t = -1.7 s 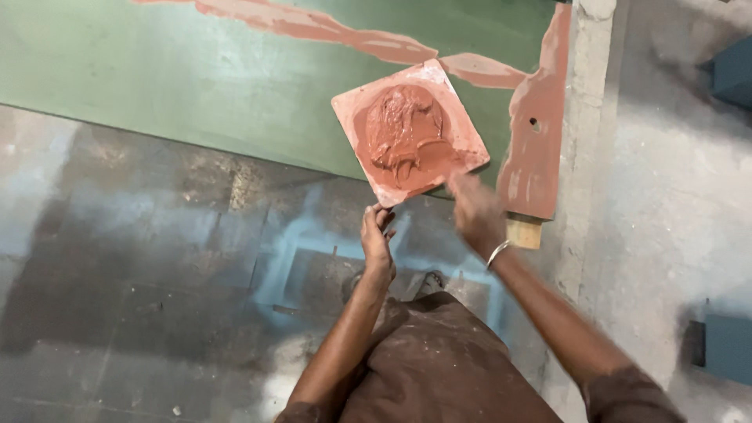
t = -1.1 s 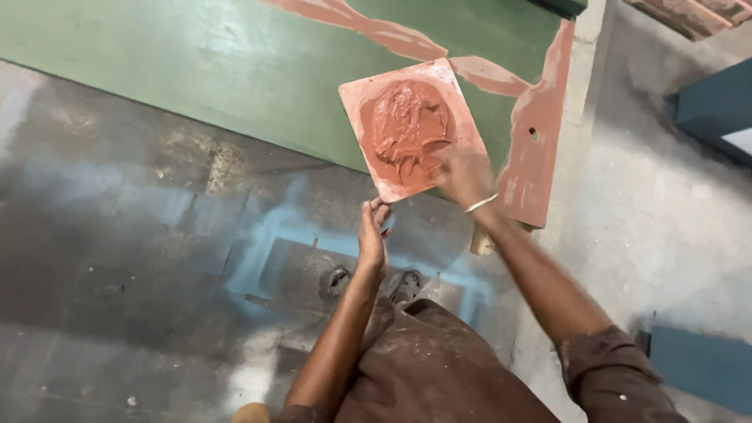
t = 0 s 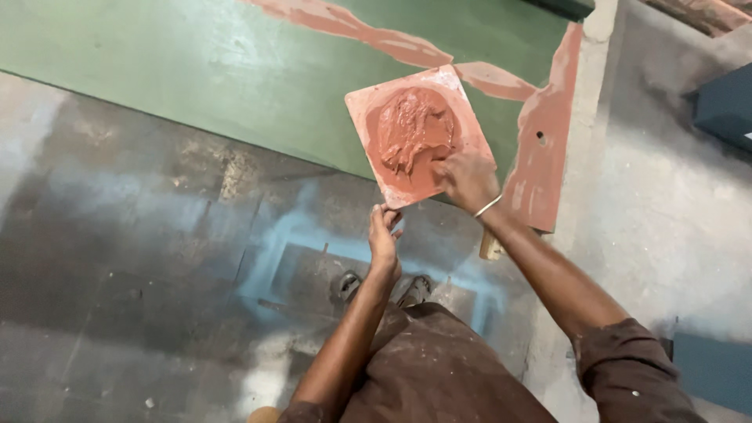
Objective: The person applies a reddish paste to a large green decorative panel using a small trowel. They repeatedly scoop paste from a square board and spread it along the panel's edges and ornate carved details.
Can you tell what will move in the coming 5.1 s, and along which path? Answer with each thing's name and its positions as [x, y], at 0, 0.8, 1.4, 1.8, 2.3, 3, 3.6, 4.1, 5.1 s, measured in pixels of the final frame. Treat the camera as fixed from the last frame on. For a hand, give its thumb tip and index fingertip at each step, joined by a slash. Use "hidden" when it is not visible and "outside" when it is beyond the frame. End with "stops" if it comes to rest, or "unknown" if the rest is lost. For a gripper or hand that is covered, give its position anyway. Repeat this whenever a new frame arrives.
small flat putty scraper: [439, 165] [441, 160] [583, 218] [529, 222] [516, 233] [534, 227] [561, 218] [541, 196] [563, 137]
left hand: [375, 209]/[390, 204] [378, 212]/[382, 204] [528, 237]/[526, 231] [570, 235]/[560, 233] [594, 205]/[571, 201] [594, 187]/[570, 185] [600, 164]/[570, 163] [608, 133]/[582, 131] [607, 107]/[585, 107]
right hand: [444, 181]/[438, 170] [444, 189]/[442, 171] [589, 222]/[584, 222] [535, 237]/[536, 219] [518, 235]/[511, 239] [538, 237]/[536, 216] [563, 221]/[560, 209] [545, 204]/[542, 181] [562, 154]/[566, 134]

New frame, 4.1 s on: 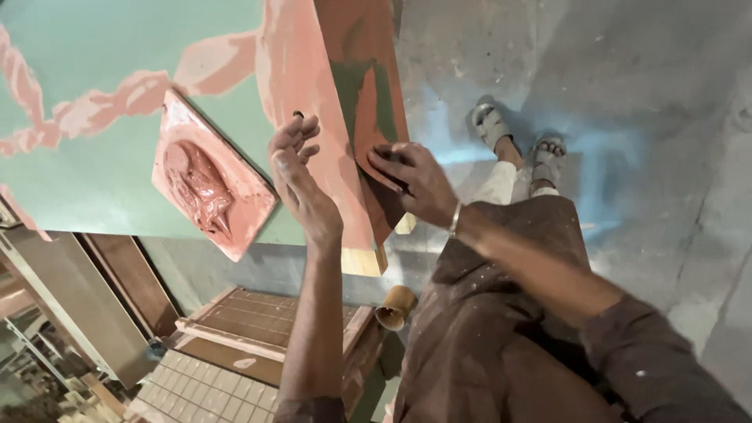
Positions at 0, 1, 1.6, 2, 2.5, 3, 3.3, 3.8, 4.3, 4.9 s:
small flat putty scraper: [383, 172] [356, 66] [347, 68] [357, 57] [386, 117] [404, 120] [378, 135] [390, 149] [215, 260] [229, 249]
left hand: [276, 154]/[297, 119] [263, 87]/[287, 58] [266, 119]/[292, 86] [281, 139]/[301, 102] [287, 161]/[306, 125] [288, 159]/[306, 128] [275, 156]/[299, 123] [283, 236]/[293, 202] [231, 298]/[235, 276] [201, 271]/[206, 248]
right hand: [406, 170]/[377, 146] [373, 97]/[358, 59] [370, 92]/[350, 78] [384, 60]/[368, 43] [411, 144]/[391, 122] [411, 134]/[397, 111] [396, 144]/[380, 130] [403, 156]/[396, 157] [223, 259]/[210, 254] [243, 255]/[231, 249]

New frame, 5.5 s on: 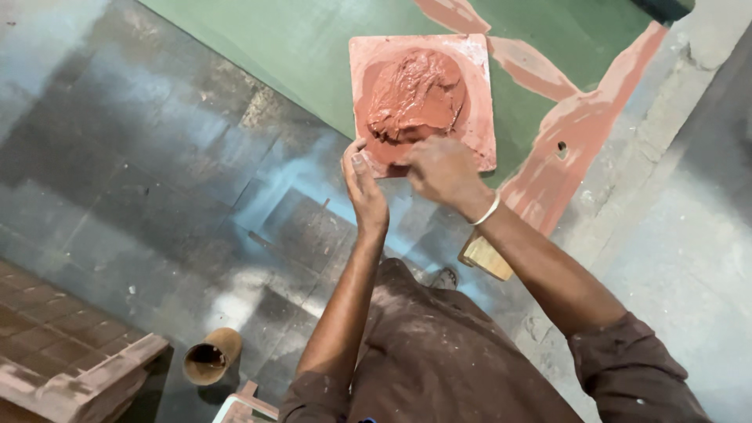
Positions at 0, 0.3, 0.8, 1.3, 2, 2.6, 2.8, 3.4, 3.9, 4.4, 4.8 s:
small flat putty scraper: [399, 159] [428, 147] [593, 123] [648, 108] [625, 74] [656, 51] [655, 71] [614, 88] [642, 71] [612, 108] [594, 115]
left hand: [354, 158]/[362, 140] [367, 163]/[369, 143] [547, 134]/[524, 101] [726, 43]/[697, 40] [707, 9]/[681, 15] [718, 5]/[688, 14] [707, 9]/[677, 20] [679, 39]/[656, 42] [662, 48]/[640, 40] [660, 73]/[634, 64] [670, 82]/[639, 75]
right hand: [416, 164]/[407, 157] [434, 166]/[427, 153] [606, 133]/[587, 121] [655, 112]/[642, 107] [632, 73]/[622, 79] [659, 56]/[652, 45] [664, 84]/[658, 69] [619, 90]/[608, 94] [646, 77]/[642, 63] [615, 107]/[606, 107] [599, 118]/[587, 125]

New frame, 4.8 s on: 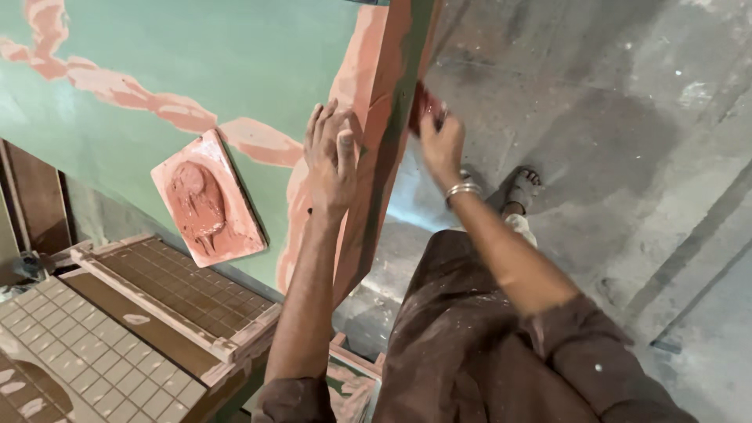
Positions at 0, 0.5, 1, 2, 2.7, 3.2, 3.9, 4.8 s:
small flat putty scraper: [425, 108] [383, 155] [365, 191] [367, 204] [424, 173] outside outside [409, 46]
left hand: [344, 132]/[347, 111] [338, 132]/[344, 108] [320, 149]/[334, 125] [331, 178]/[343, 149] [327, 184]/[340, 146] [415, 18]/outside outside outside
right hand: [427, 113]/[425, 122] [399, 168]/[390, 149] [383, 200]/[374, 181] [380, 211]/[375, 193] [427, 169]/[418, 167] outside outside [411, 59]/[407, 20]

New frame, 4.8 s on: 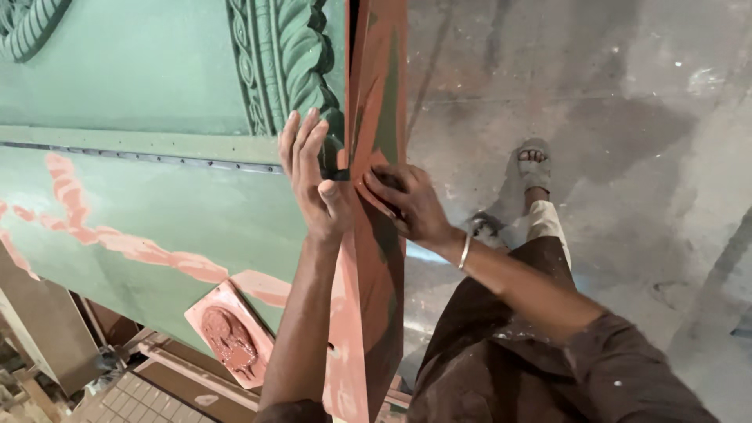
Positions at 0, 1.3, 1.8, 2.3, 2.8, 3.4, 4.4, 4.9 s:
small flat putty scraper: [378, 195] [391, 204] [374, 245] [392, 369] outside [237, 402] [236, 401] [275, 417]
left hand: [322, 182]/[325, 121] [306, 240]/[308, 190] [283, 244]/[286, 193] outside/[282, 355] outside outside/[255, 388] [229, 403]/[240, 374] [268, 398]/[279, 369]
right hand: [383, 204]/[369, 176] [414, 213]/[395, 196] [394, 256]/[372, 244] [402, 369]/[392, 356] outside [246, 403]/[233, 397] [241, 406]/[232, 396] outside/[282, 420]

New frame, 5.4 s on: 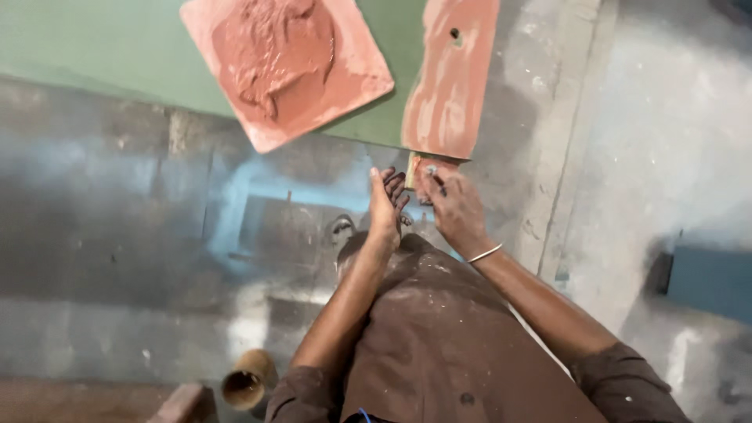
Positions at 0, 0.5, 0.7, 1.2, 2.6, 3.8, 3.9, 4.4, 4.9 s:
small flat putty scraper: [432, 177] [430, 171] [432, 194] [425, 183] [477, 185] [456, 168] [457, 168] [459, 179] [457, 194]
left hand: [371, 173]/[392, 169] [380, 163]/[402, 170] [376, 160]/[399, 168] [368, 164]/[395, 173] [389, 185]/[414, 192] [399, 203]/[419, 206] [397, 205]/[417, 207] [393, 201]/[414, 202] [398, 207]/[417, 208]
right hand: [436, 193]/[423, 168] [438, 178]/[439, 164] [445, 206]/[438, 186] [427, 199]/[420, 176] [477, 194]/[470, 196] [462, 181]/[465, 164] [461, 183]/[462, 164] [454, 196]/[458, 175] [460, 205]/[460, 184]

